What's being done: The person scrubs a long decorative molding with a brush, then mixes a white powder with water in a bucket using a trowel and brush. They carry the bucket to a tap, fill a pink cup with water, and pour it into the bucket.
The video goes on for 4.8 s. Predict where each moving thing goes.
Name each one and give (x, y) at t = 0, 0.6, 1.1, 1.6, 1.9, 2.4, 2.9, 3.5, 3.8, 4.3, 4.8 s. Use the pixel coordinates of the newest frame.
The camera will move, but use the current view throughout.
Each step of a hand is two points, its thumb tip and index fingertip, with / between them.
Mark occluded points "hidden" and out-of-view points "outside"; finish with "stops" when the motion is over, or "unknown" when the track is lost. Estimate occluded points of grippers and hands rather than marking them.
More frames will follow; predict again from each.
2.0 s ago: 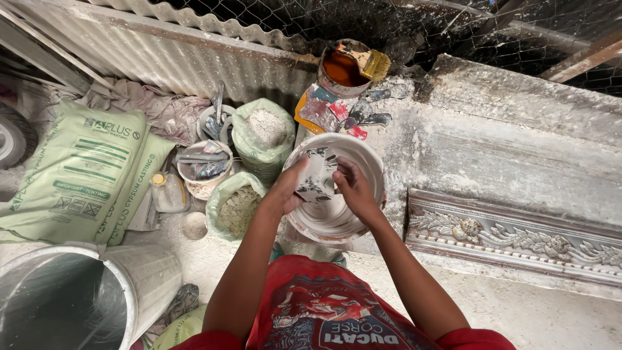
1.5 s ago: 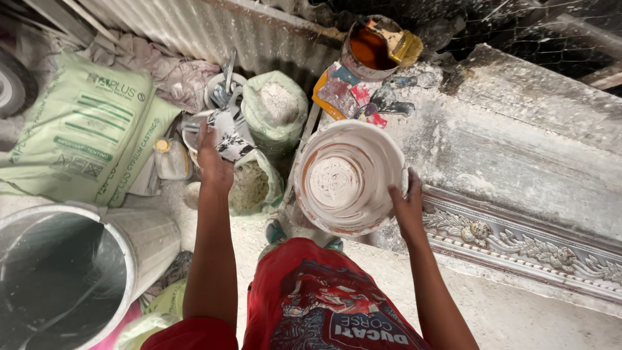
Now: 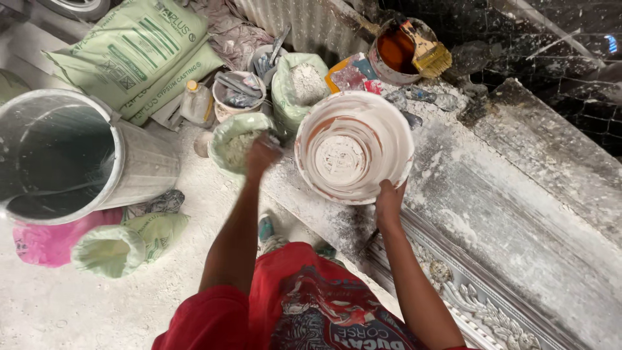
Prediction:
plaster-coated orange bucket: (354, 148) (385, 174) (402, 208) (372, 224) (351, 209) (328, 180) (328, 183) (323, 185) (326, 177) (334, 172) (322, 188)
small black plastic scoop: (271, 146) (259, 106) (309, 108) (372, 85) (364, 82) stops
left hand: (272, 146)/(275, 128) (274, 114)/(264, 97) (295, 92)/(304, 93) (357, 69)/(362, 83) (349, 105)/(351, 109) (319, 164)/(325, 132) (315, 127)/(314, 110) (322, 145)/(341, 125) (316, 140)/(326, 106) (282, 136)/(298, 142) (295, 160)/(312, 171)
right hand: (382, 181)/(397, 165) (411, 207)/(425, 197) (420, 245)/(420, 234) (398, 263)/(408, 256) (389, 238)/(400, 229) (378, 166)/(396, 160) (373, 155)/(372, 141) (382, 139)/(381, 128) (371, 163)/(392, 151) (352, 191)/(355, 181) (355, 188)/(358, 170)

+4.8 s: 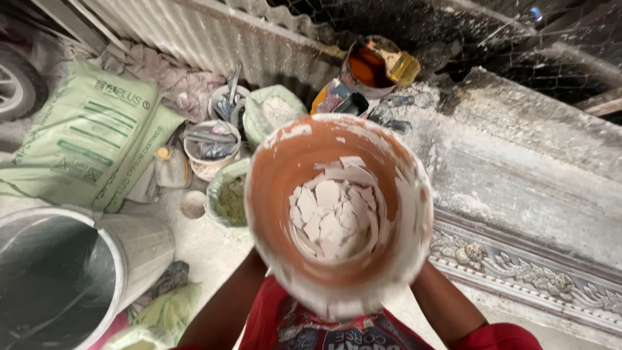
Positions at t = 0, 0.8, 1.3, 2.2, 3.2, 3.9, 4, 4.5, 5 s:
plaster-coated orange bucket: (338, 214) (354, 221) (366, 193) (383, 223) (357, 202) (333, 187) (334, 188) (326, 188) (336, 190)
purple-handled trowel: (382, 119) (382, 119) (382, 119) (382, 119) (371, 191) (374, 186) (360, 191) (349, 180) (372, 200)
left hand: (302, 196)/(320, 199) (313, 206)/(327, 208) (318, 194)/(323, 188) (341, 176)/(347, 163) (353, 212)/(343, 191) (353, 201)/(347, 188) (345, 198)/(337, 194) (342, 195)/(337, 188) (348, 200)/(345, 194)
right hand: (374, 206)/(367, 187) (395, 218)/(397, 195) (390, 205)/(394, 181) (429, 239)/(437, 214) (407, 171)/(403, 168) (384, 151)/(370, 146) (383, 149)/(369, 146) (369, 144)/(353, 144) (376, 144)/(360, 143)

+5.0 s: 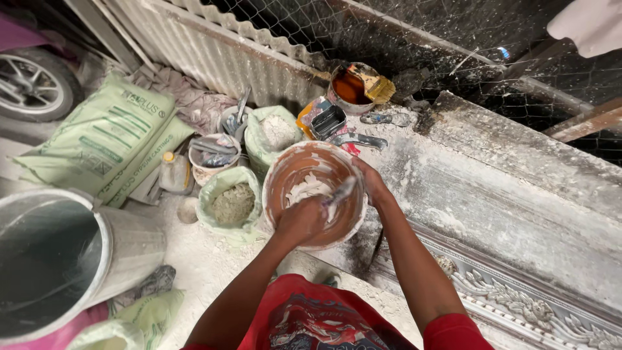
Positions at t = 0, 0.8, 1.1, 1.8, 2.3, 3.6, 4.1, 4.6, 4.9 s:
plaster-coated orange bucket: (315, 194) (319, 204) (329, 209) (325, 213) (311, 209) (292, 203) (295, 208) (299, 194) (300, 193)
purple-handled trowel: (336, 195) (329, 210) (332, 222) (328, 176) (316, 188) (271, 158) (288, 164) (307, 185) (296, 182)
left hand: (321, 200)/(320, 197) (319, 223)/(317, 217) (319, 226)/(329, 217) (323, 203)/(323, 199) (310, 208)/(308, 205) (265, 154)/(268, 154) (270, 167)/(282, 162) (300, 209)/(299, 210) (300, 205)/(300, 205)
right hand: (353, 154)/(340, 154) (360, 161)/(350, 169) (370, 168)/(362, 173) (375, 171)/(360, 175) (354, 195)/(355, 177) (314, 152)/(307, 157) (311, 164)/(306, 158) (333, 172)/(321, 151) (331, 172)/(320, 153)

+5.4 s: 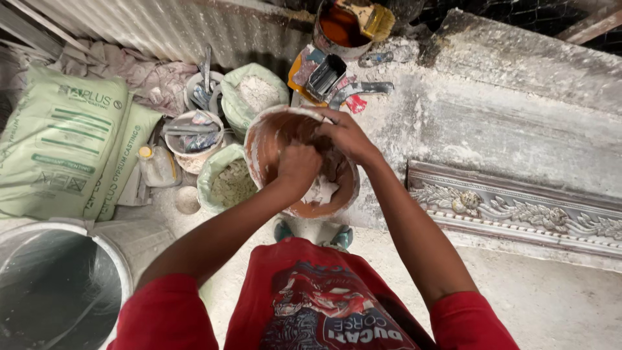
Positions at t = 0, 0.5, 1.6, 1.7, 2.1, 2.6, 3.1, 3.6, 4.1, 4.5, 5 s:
plaster-coated orange bucket: (302, 161) (303, 163) (307, 166) (306, 165) (306, 167) (299, 161) (298, 158) (296, 162) (301, 165) (338, 163) (325, 171)
purple-handled trowel: (309, 142) hidden (324, 160) (326, 162) (331, 171) (284, 158) (321, 195) (286, 193) (252, 142) (347, 200) (370, 196)
left hand: (305, 172)/(306, 175) (297, 158)/(296, 162) (322, 168)/(325, 178) (327, 172)/(324, 186) (325, 186)/(321, 190) (282, 188)/(281, 178) (290, 214)/(291, 199) (270, 209)/(279, 192) (220, 164)/(237, 145) (342, 225)/(333, 216) (379, 216)/(371, 215)
right hand: (320, 133)/(307, 112) (316, 130)/(299, 111) (324, 140)/(309, 118) (325, 141)/(309, 119) (324, 139)/(309, 116) (318, 136)/(303, 113) (319, 130)/(307, 108) (310, 133)/(295, 112) (311, 137)/(292, 116) (381, 139)/(379, 124) (376, 155)/(366, 136)

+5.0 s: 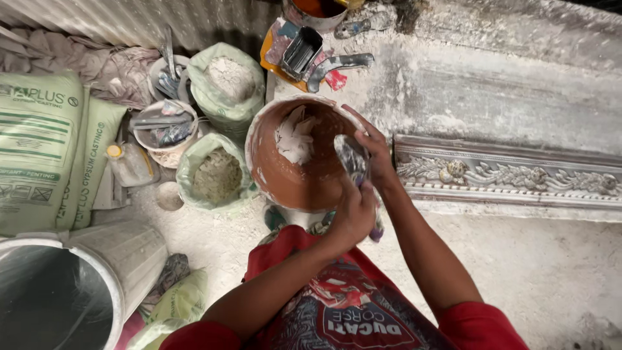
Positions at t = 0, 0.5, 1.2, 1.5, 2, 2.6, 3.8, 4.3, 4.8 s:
plaster-coated orange bucket: (307, 154) (314, 157) (309, 144) (305, 137) (297, 134) (287, 125) (344, 146) (393, 141) (273, 173)
purple-handled trowel: (357, 175) (345, 196) (331, 142) (318, 129) (317, 128) (314, 120) (234, 114) (320, 66) (322, 63)
left hand: (367, 194)/(359, 193) (364, 200)/(353, 192) (335, 139)/(338, 139) (323, 144)/(325, 136) (314, 145)/(316, 138) (309, 125)/(297, 100) (242, 136)/(228, 117) (333, 95)/(333, 67) (201, 196)/(225, 177)
right hand: (359, 133)/(347, 112) (364, 132)/(352, 110) (358, 117)/(352, 102) (349, 106)/(342, 93) (337, 101)/(331, 88) (324, 78)/(317, 73) (390, 165)/(392, 148) (447, 161)/(433, 157) (355, 140)/(343, 124)

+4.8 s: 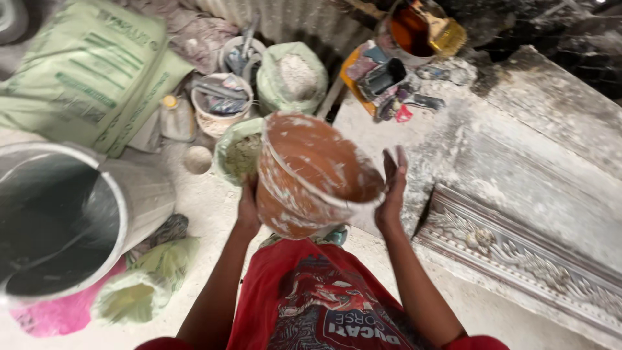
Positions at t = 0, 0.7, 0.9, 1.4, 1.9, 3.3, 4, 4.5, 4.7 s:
plaster-coated orange bucket: (316, 177) (253, 140) (266, 134) (327, 161) (401, 155) (404, 169) (402, 158) (365, 161) (369, 165)
wide yellow-bristled paintbrush: (440, 32) (440, 32) (440, 32) (440, 32) (440, 32) (434, 8) (423, 28) hidden hidden
left hand: (244, 173)/(269, 164) (219, 174)/(202, 143) (294, 197)/(268, 154) (249, 118)/(270, 113) (360, 120)/(362, 117) (428, 17)/(433, 4) (405, 26)/(407, 15) (378, 172)/(378, 159) (367, 177)/(366, 168)
right hand: (406, 177)/(398, 158) (300, 133)/(277, 125) (302, 132)/(280, 126) (415, 128)/(394, 127) (439, 181)/(442, 164) (448, 187)/(444, 180) (430, 195)/(423, 190) (381, 213)/(411, 184) (382, 217)/(411, 187)

